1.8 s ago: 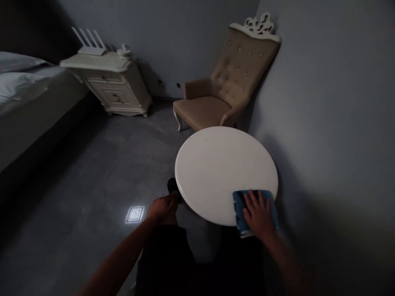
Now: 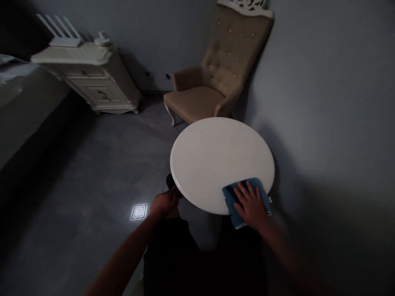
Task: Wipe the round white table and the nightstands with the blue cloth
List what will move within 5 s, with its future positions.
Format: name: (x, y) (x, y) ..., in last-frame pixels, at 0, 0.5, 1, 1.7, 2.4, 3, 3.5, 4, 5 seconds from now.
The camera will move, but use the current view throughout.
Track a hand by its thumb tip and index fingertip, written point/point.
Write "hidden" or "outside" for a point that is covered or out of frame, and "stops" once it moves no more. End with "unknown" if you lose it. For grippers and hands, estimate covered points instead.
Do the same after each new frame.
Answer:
folded blue cloth: (246, 202) (258, 149) (218, 123) (200, 205) (255, 141) (201, 125) (181, 183) (257, 197) (224, 122)
left hand: (176, 195)/(175, 197) (175, 192)/(177, 192) (171, 193)/(173, 189) (178, 198)/(179, 195) (176, 192)/(177, 191) (170, 191)/(172, 189) (172, 198)/(170, 198) (180, 192)/(178, 195) (172, 190)/(175, 186)
right hand: (235, 202)/(232, 189) (256, 144)/(262, 139) (207, 116)/(213, 114) (186, 214)/(183, 195) (253, 134)/(260, 133) (187, 121)/(191, 122) (167, 192)/(164, 183) (250, 195)/(250, 183) (216, 116)/(220, 114)

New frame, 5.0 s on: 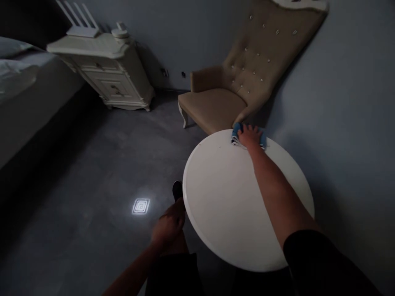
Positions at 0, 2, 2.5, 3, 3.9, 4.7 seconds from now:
folded blue cloth: (249, 136) (284, 182) (241, 182) (232, 189) (204, 210) (234, 224)
right hand: (240, 129)/(244, 125) (270, 174)/(274, 164) (227, 178)/(234, 165) (218, 187)/(223, 171) (186, 214)/(193, 190) (216, 223)/(223, 201)

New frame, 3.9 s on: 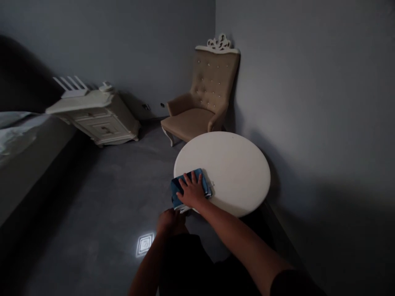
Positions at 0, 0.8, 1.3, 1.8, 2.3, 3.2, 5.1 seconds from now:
folded blue cloth: (191, 189) (213, 192) (251, 195) (232, 208) (190, 197) (203, 137) (201, 203)
right hand: (177, 193)/(181, 179) (200, 194)/(204, 181) (240, 193)/(242, 182) (218, 214)/(219, 197) (177, 208)/(174, 197) (193, 133)/(197, 136) (189, 212)/(184, 199)

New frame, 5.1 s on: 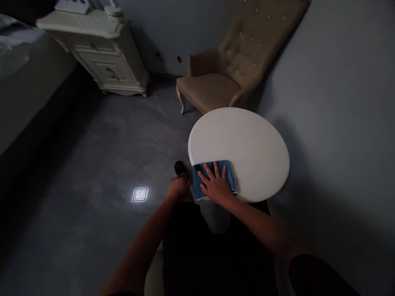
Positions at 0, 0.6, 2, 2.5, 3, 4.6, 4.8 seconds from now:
folded blue cloth: (214, 179) (200, 123) (279, 152) (258, 190) (213, 180) (256, 117) (268, 127)
right hand: (200, 185)/(197, 172) (189, 120)/(191, 121) (277, 151)/(287, 144) (246, 193)/(247, 179) (197, 194)/(195, 176) (252, 108)/(254, 113) (266, 118)/(269, 123)

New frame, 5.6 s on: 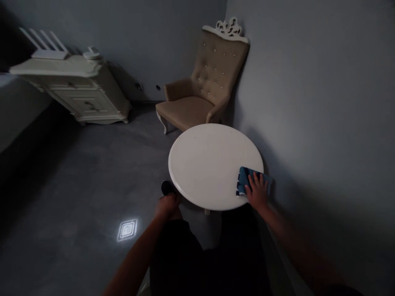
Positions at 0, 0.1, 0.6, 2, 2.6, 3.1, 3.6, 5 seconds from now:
folded blue cloth: (253, 183) (245, 196) (191, 191) (224, 128) (250, 149) (247, 188) (185, 188) (247, 147)
left hand: (179, 197)/(177, 201) (177, 197)/(175, 201) (176, 199)/(174, 200) (172, 194)/(173, 193) (176, 192)/(174, 197) (178, 195)/(176, 200) (174, 202)/(172, 201) (178, 191)/(176, 197)
right hand: (246, 185)/(248, 176) (237, 199)/(235, 188) (179, 201)/(174, 188) (218, 123)/(220, 123) (246, 145)/(254, 140) (239, 193)/(237, 180) (172, 200)/(170, 183) (243, 145)/(248, 140)

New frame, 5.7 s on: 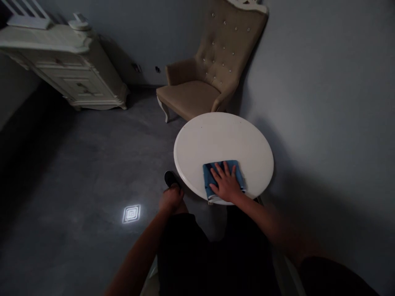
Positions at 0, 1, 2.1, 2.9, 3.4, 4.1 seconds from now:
folded blue cloth: (224, 180) (234, 127) (221, 153) (215, 133) (224, 130) (249, 148)
right hand: (210, 184)/(210, 169) (223, 123)/(227, 118) (207, 155)/(209, 143) (207, 130)/(208, 126) (212, 125)/(213, 122) (240, 144)/(244, 138)

